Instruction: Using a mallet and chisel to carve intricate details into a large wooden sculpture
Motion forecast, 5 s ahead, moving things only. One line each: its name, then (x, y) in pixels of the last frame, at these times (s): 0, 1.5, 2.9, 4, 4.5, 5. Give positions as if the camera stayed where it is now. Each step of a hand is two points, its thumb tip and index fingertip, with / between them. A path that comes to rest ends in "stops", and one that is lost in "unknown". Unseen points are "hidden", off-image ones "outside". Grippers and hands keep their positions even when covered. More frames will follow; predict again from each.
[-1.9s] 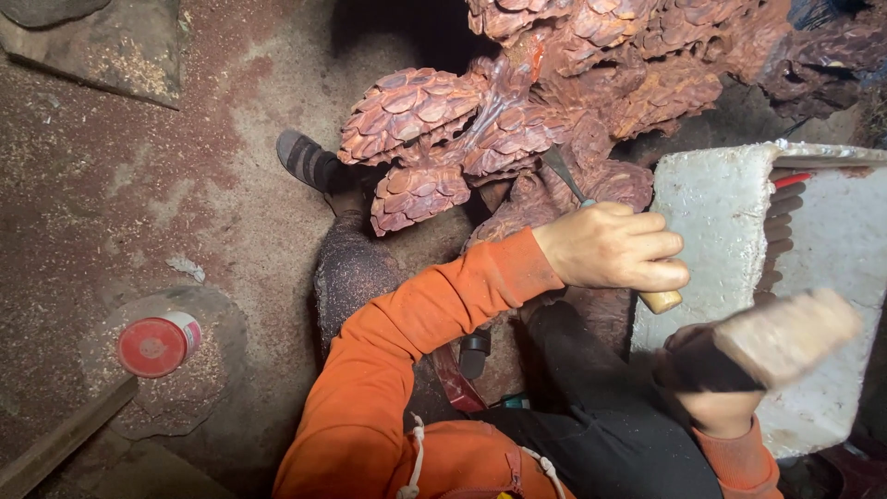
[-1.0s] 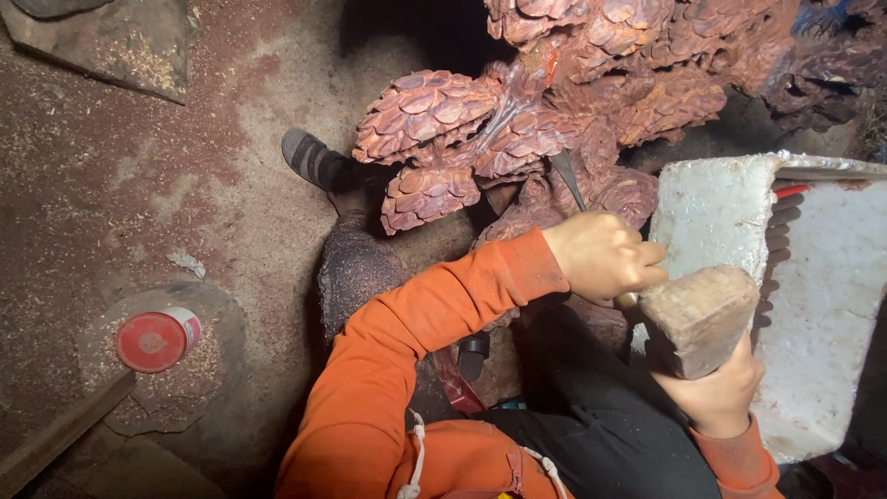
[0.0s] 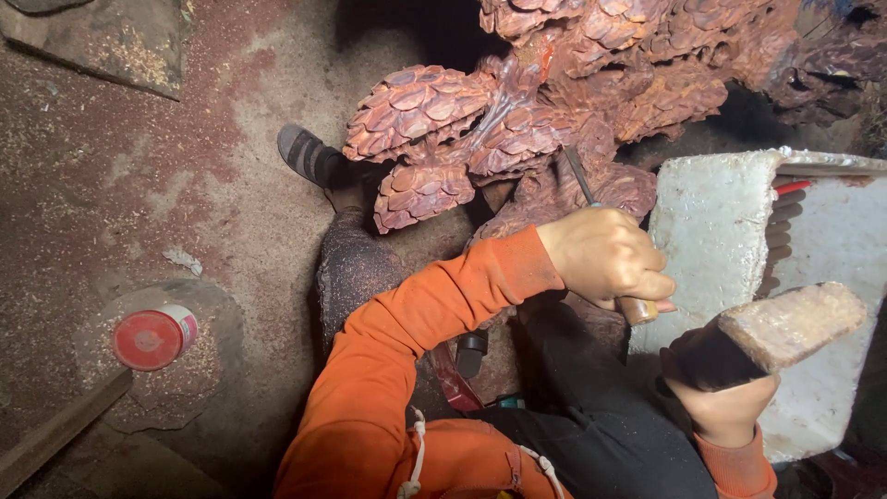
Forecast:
wood-handled metal chisel: (604, 233) (611, 226) (611, 216) (607, 270) (563, 291) (502, 248)
wooden block mallet: (755, 341) (774, 340) (780, 407) (782, 337) (793, 411) (754, 331)
left hand: (668, 303)/(639, 283) (673, 297)/(658, 274) (671, 264)/(665, 260) (665, 304)/(654, 299) (614, 369)/(607, 326) (582, 300)/(542, 289)
right hand: (668, 357)/(690, 345) (670, 353)/(704, 328) (679, 346)/(690, 325) (698, 360)/(760, 341) (732, 369)/(782, 359) (678, 353)/(761, 311)

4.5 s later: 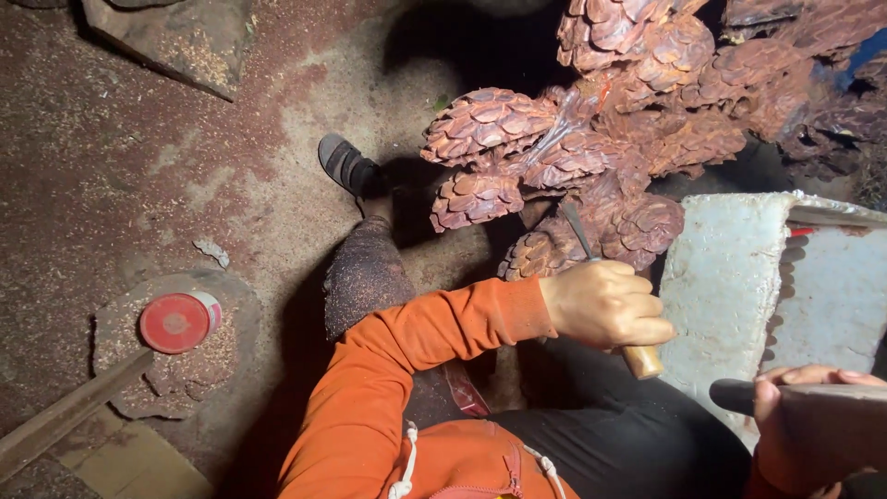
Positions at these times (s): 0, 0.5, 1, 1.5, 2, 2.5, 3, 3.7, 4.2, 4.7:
wood-handled metal chisel: (608, 287) (570, 231) (593, 212) (622, 209) (624, 191) (616, 187) (605, 200) (623, 225) (639, 185) (609, 237)
wooden block mallet: (818, 420) (788, 334) (790, 340) (794, 341) (798, 355) (787, 356) (792, 336) (760, 318) (803, 323) (799, 352)
left hand: (660, 361)/(650, 323) (649, 280)/(608, 271) (683, 262)/(651, 244) (720, 262)/(714, 215) (724, 244)/(703, 205) (708, 224)/(700, 199) (691, 244)/(681, 220) (687, 254)/(692, 261) (739, 219)/(722, 198) (698, 264)/(676, 256)
right hand: (757, 380)/(807, 369) (711, 356)/(796, 315) (724, 351)/(787, 317) (731, 342)/(800, 309) (739, 355)/(809, 315) (726, 364)/(778, 314) (697, 352)/(741, 315) (696, 361)/(772, 308) (724, 355)/(776, 316) (745, 368)/(824, 303)

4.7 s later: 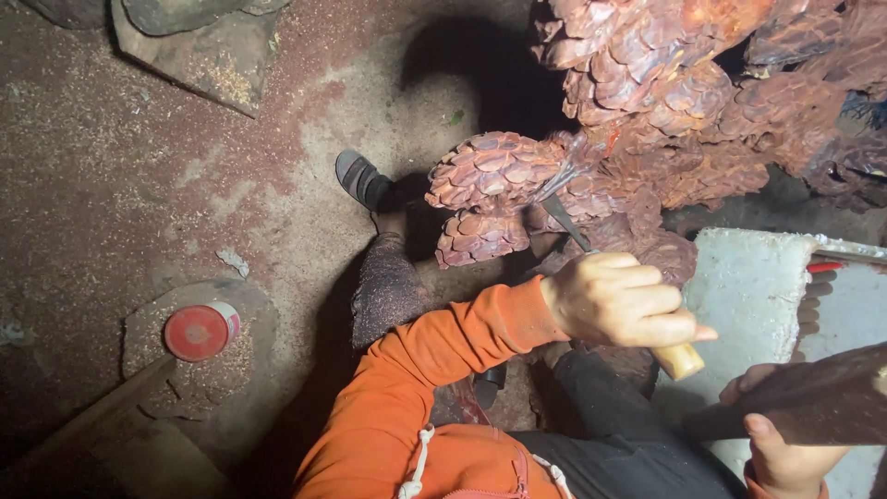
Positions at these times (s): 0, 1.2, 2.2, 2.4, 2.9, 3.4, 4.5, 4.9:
wood-handled metal chisel: (617, 284) (580, 259) (570, 272) (572, 278) (578, 271) (592, 254) (580, 261) (578, 260)
wooden block mallet: (807, 403) (713, 382) (821, 380) (828, 383) (835, 390) (845, 423) (819, 416) (743, 367)
left hand: (705, 321)/(684, 310) (658, 277)/(636, 283) (658, 323)/(629, 306) (656, 326)/(627, 313) (655, 318)/(635, 306) (670, 305)/(672, 280) (648, 328)/(649, 293) (649, 315)/(643, 294)
right hand: (750, 415)/(835, 356) (707, 391)/(732, 377) (744, 411)/(790, 364) (756, 409)/(784, 382) (732, 378)/(741, 376) (744, 383)/(751, 383) (757, 375)/(764, 339) (699, 386)/(767, 335)

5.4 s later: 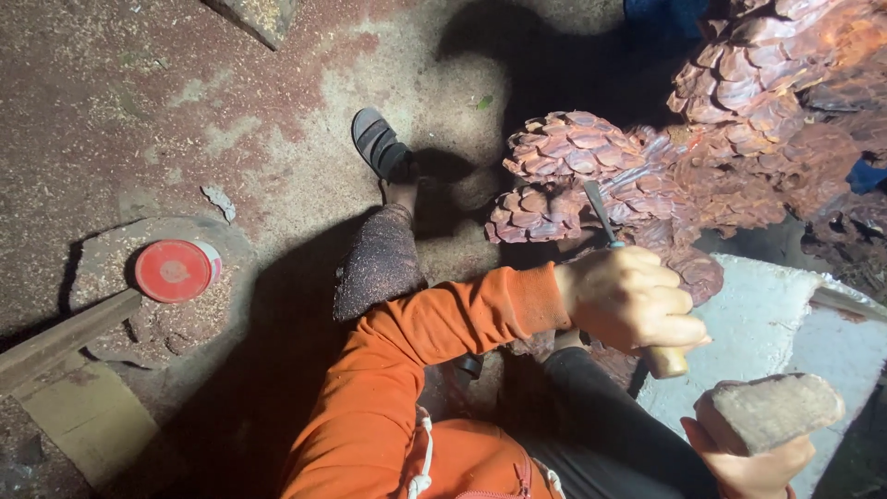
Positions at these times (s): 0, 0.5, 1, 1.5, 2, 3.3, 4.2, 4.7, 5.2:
wood-handled metal chisel: (628, 276) (633, 258) (631, 263) (620, 283) (623, 273) (630, 289) (626, 279) (637, 276) (658, 264)
wooden block mallet: (762, 414) (769, 453) (727, 395) (728, 394) (736, 412) (710, 391) (736, 401) (746, 464) (719, 392)
left hand: (703, 345)/(674, 327) (705, 305)/(676, 299) (697, 339)/(690, 308) (683, 334)/(667, 325) (698, 319)/(672, 322) (689, 329)/(683, 330) (678, 350)/(656, 334) (693, 345)/(670, 328) (733, 323)/(717, 309)
right hand: (691, 428)/(729, 400) (711, 434)/(689, 429) (682, 416)/(729, 379) (674, 414)/(748, 377) (674, 425)/(736, 394) (674, 416)/(756, 382) (681, 419)/(760, 387) (687, 429)/(681, 395) (670, 405)/(718, 372)

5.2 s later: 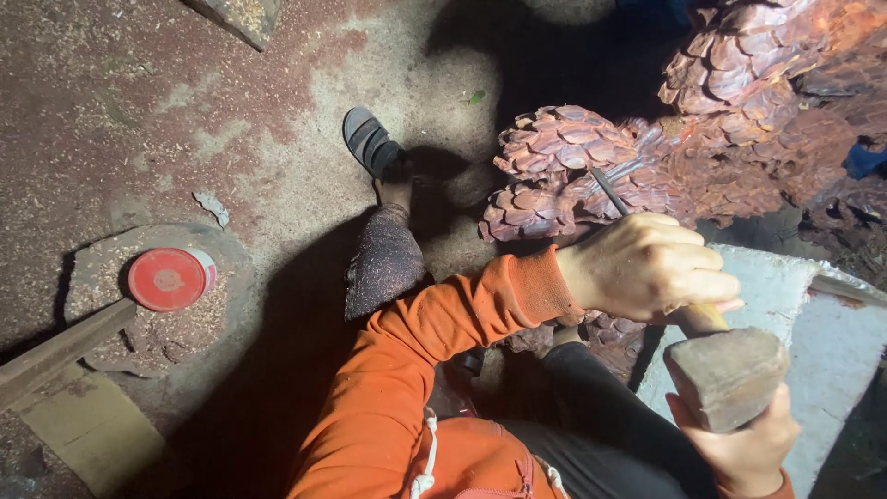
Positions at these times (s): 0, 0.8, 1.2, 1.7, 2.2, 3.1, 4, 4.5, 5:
wood-handled metal chisel: (653, 252) (609, 270) (617, 261) (631, 254) (619, 281) (605, 278) (557, 260) (576, 281) (576, 268)
wooden block mallet: (726, 380) (714, 392) (716, 429) (699, 420) (717, 386) (734, 384) (622, 396) (622, 391) (619, 408)
left hand: (730, 308)/(714, 295) (672, 326)/(664, 326) (696, 300)/(654, 306) (714, 289)/(687, 289) (691, 336)/(657, 326) (677, 321)/(650, 324) (598, 302)/(570, 302) (625, 329)/(584, 322) (632, 323)/(593, 314)
right hand: (677, 395)/(725, 359) (672, 409)/(743, 380) (675, 422)/(727, 388) (678, 420)/(710, 394) (672, 408)/(741, 372) (680, 409)/(745, 369) (630, 410)/(667, 381) (629, 397)/(672, 366) (631, 417)/(677, 382)

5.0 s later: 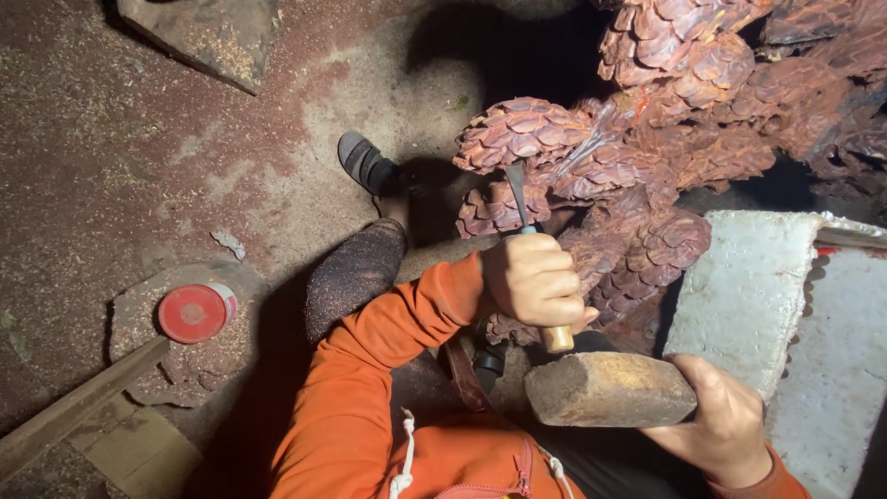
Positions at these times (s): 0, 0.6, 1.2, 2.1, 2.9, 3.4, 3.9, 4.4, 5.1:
wood-handled metal chisel: (536, 256) (543, 255) (580, 257) (576, 244) (568, 271) (575, 258) (578, 256) (593, 247) (586, 253)
wooden block mallet: (621, 392) (641, 401) (776, 398) (790, 404) (767, 362) (767, 371) (743, 434) (697, 368) (741, 377)
left hand: (596, 301)/(559, 298) (614, 289)/(575, 293) (656, 321)/(646, 290) (648, 301)/(636, 266) (623, 317)/(608, 315) (637, 304)/(629, 304) (647, 292)/(619, 297) (667, 271)/(659, 270) (652, 290)/(649, 289)
right hand: (636, 400)/(674, 358) (650, 407)/(691, 366) (685, 416)/(690, 413) (710, 359)/(734, 336) (699, 385)/(771, 342) (702, 395)/(771, 354) (692, 408)/(708, 383) (701, 383)/(728, 353) (689, 384)/(758, 346)

